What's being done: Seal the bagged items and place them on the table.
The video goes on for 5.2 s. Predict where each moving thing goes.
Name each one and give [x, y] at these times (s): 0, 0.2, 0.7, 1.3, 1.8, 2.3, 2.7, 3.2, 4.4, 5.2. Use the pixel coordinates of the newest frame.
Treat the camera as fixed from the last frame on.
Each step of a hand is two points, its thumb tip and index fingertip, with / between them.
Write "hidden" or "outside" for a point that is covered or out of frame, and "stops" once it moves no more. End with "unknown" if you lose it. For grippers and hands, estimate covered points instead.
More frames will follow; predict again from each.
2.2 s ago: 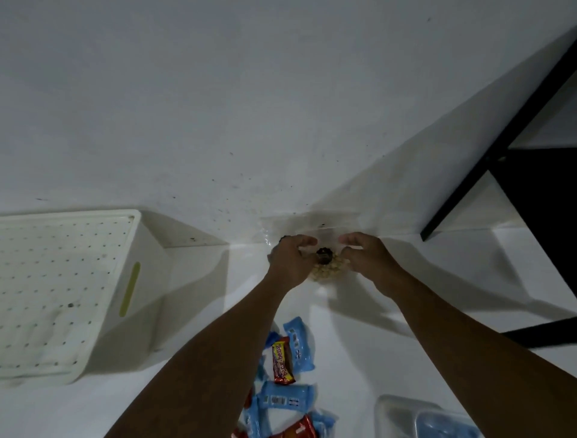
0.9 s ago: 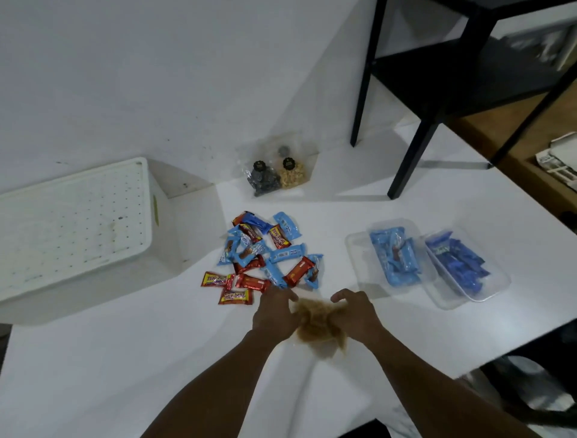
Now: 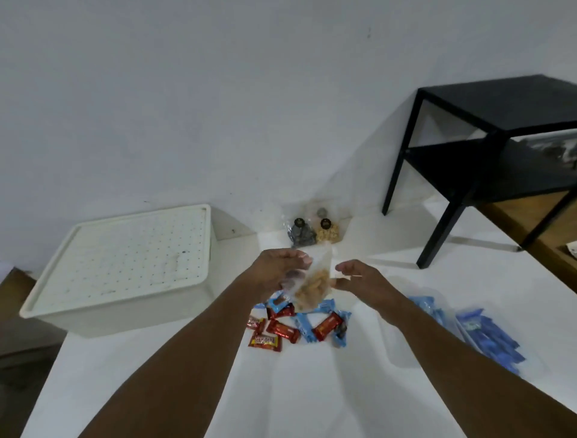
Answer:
clear bag of orange stick snacks: [311, 285] [298, 253] [310, 245] [304, 240] [298, 239] [295, 239] [292, 241] [287, 239] [297, 250] [290, 268]
left hand: [312, 262]/[310, 263] [310, 236]/[308, 234] [300, 213]/[296, 216] [288, 202]/[288, 205] [278, 198]/[279, 203] [273, 198]/[275, 204] [282, 201]/[280, 205] [281, 200]/[280, 202] [265, 190]/[281, 215] [296, 218]/[300, 229]
right hand: [330, 279]/[334, 269] [318, 230]/[321, 234] [311, 203]/[312, 211] [309, 193]/[308, 202] [312, 199]/[312, 207] [307, 193]/[307, 204] [296, 201]/[298, 208] [298, 195]/[299, 204] [296, 205]/[299, 206] [302, 212]/[305, 222]

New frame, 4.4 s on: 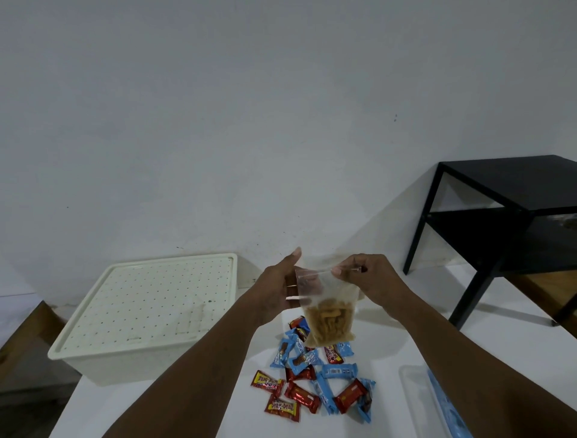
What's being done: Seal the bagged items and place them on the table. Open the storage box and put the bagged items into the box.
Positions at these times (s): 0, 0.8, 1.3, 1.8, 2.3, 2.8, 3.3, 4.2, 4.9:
clear bag of orange stick snacks: [328, 312] [319, 330] [326, 308] [339, 305] [328, 304] [328, 294] stops
white perforated box lid: [155, 302] [155, 302] [155, 302] [155, 302] [155, 302] [155, 302] [155, 302] [170, 282] outside
left hand: [304, 254]/[317, 278] [331, 282]/[335, 293] [316, 287]/[325, 297] [329, 290]/[334, 284] [317, 291]/[323, 283] [320, 285]/[314, 278] [202, 290]/[201, 288] [88, 329]/[66, 313] outside
right hand: [333, 270]/[335, 271] [336, 276]/[339, 285] [339, 278]/[333, 284] [345, 250]/[348, 257] [342, 283]/[344, 275] [347, 269]/[349, 259] [245, 287]/[249, 280] [197, 309]/[213, 288] outside

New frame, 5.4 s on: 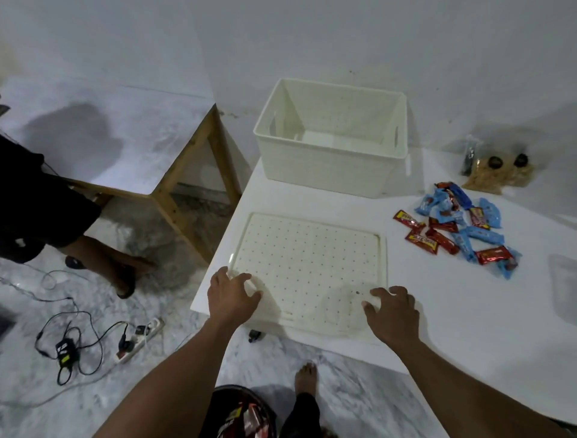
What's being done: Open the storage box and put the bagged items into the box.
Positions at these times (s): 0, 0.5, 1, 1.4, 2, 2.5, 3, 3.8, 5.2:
clear bag of orange stick snacks: [490, 172] [490, 172] [490, 172] [491, 169] [486, 174] [419, 85] [335, 125] [343, 127] [343, 127]
clear bag of pale yellow snacks: [519, 169] [519, 169] [519, 169] [519, 169] [517, 172] [476, 82] [371, 123] [376, 133] [376, 133]
clear bag of dark snacks: [469, 160] [469, 160] [469, 160] [469, 160] [469, 160] [469, 160] [469, 160] [469, 160] [473, 120]
clear bag of pastel candies: [518, 149] [518, 149] [518, 149] [518, 149] [518, 149] [518, 149] [518, 149] [518, 149] [529, 101]
white perforated box lid: [308, 271] [313, 253] stops
left hand: [263, 291]/[249, 275] [407, 169]/[401, 172] [482, 164]/[476, 158] [499, 169]/[494, 161] [488, 169]/[499, 157] [414, 84]/[423, 67] [329, 123]/[335, 113] [392, 95]/[393, 95] [478, 115]/[486, 101]
right hand: [366, 302]/[372, 292] [498, 197]/[501, 186] [558, 190]/[560, 185] [551, 169]/[548, 159] [530, 171]/[534, 156] [496, 84]/[491, 65] [383, 114]/[375, 110] [429, 84]/[421, 80] [536, 106]/[542, 94]

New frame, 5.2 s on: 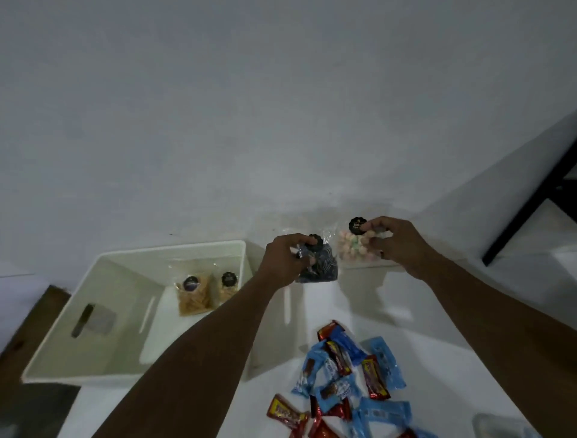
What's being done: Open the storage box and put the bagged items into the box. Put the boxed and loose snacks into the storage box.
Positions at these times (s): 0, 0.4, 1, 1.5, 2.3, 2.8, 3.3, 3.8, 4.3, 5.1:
clear bag of dark snacks: [316, 260] [166, 288] [202, 313] [180, 326] [184, 317] stops
clear bag of pastel candies: [357, 240] [211, 263] [235, 301] [211, 307] [218, 303] stops
clear tub of light blue snacks: hidden hidden hidden hidden outside outside outside outside [315, 395] [110, 300]
clear tub of dark blue snacks: hidden hidden hidden hidden outside outside outside outside outside [87, 343]
left hand: [311, 264]/[314, 246] [146, 298]/[149, 277] [176, 319]/[183, 304] [162, 330]/[170, 317] outside outside outside outside outside [73, 333]/[82, 304]
right hand: [364, 247]/[363, 234] [194, 267]/[192, 257] [226, 302]/[217, 296] [203, 304]/[200, 300] outside outside outside outside outside/[348, 404] [95, 324]/[112, 297]

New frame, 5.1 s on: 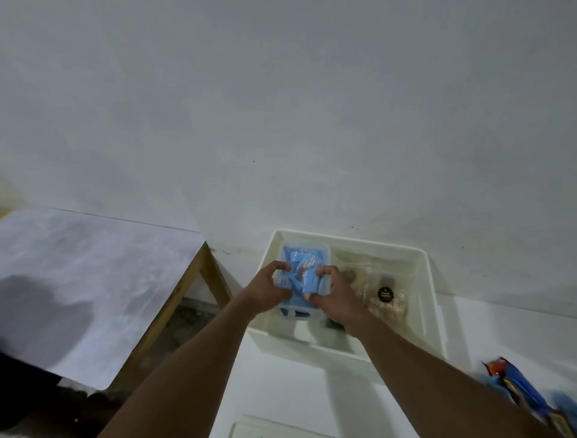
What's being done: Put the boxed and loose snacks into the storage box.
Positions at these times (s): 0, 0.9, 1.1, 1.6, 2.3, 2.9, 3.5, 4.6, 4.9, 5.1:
clear tub of light blue snacks: [301, 275] [296, 299] stops
clear tub of dark blue snacks: [298, 311] hidden hidden [322, 312] stops
handful of red and blue wrapped snacks: outside outside outside outside outside [451, 307] [361, 336] [375, 347] stops
handful of mostly light blue wrapped snacks: outside outside outside outside outside [497, 309] [386, 327] [412, 357] stops
left hand: [289, 298]/[290, 274] [367, 306]/[362, 282] [449, 336]/[453, 324] outside/[519, 418] outside [464, 320]/[442, 310] [367, 333]/[365, 323] outside/[535, 411] outside/[527, 396] outside/[541, 388]
right hand: [305, 295]/[316, 274] [396, 313]/[393, 302] [500, 345]/[497, 338] outside outside [505, 321]/[496, 298] [379, 337]/[377, 321] outside outside/[572, 429] outside/[550, 407]

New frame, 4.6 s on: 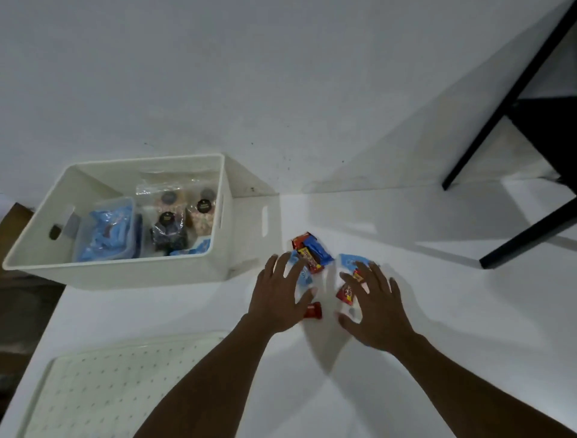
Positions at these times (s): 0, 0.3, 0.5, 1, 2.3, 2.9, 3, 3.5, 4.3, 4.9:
handful of blue, orange and red wrapped snacks: [308, 255] [308, 255] [312, 257] [315, 272] [297, 282] [305, 306] [309, 311] [314, 309] [149, 198] [152, 233]
small handful of light blue and red wrapped snacks: [353, 275] [353, 275] [352, 271] [357, 273] [344, 277] [349, 304] [351, 305] [358, 306] [190, 190] [161, 223]
left hand: [313, 290]/[302, 262] [322, 289]/[310, 254] [330, 283]/[324, 246] [341, 310]/[326, 263] [303, 279]/[300, 268] [317, 317]/[307, 301] [327, 326]/[312, 305] [313, 322]/[314, 303] [143, 206]/[144, 190] [142, 240]/[148, 228]
right hand: [336, 318]/[344, 279] [339, 309]/[341, 268] [337, 287]/[334, 258] [351, 278]/[350, 266] [337, 273]/[332, 264] [341, 301]/[339, 290] [343, 303]/[341, 292] [351, 302]/[348, 293] [176, 193]/[168, 183] [148, 224]/[151, 230]

